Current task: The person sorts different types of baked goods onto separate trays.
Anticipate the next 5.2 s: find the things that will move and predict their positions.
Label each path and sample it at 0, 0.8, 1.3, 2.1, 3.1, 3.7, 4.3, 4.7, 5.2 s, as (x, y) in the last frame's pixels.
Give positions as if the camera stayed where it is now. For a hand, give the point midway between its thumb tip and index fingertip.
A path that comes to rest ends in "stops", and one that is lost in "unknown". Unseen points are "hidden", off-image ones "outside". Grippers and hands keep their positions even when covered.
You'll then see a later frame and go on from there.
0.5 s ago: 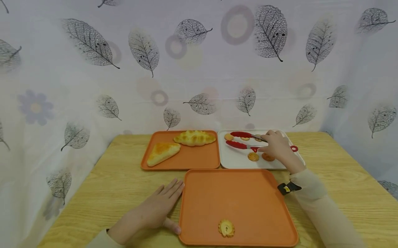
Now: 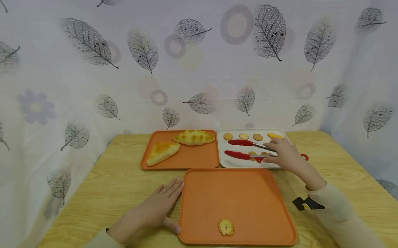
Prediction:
red-tipped metal tongs: (260, 152) (263, 176) (260, 193) (257, 205) (265, 184) (270, 159) (266, 154) (264, 154) (270, 151)
round scalloped yellow cookie: (226, 227) (226, 227) (226, 227) (224, 225) (227, 199) (235, 162) (234, 154) stops
right hand: (263, 153) (267, 177) (265, 191) (262, 202) (270, 184) (275, 162) (270, 156) (269, 156) (275, 154)

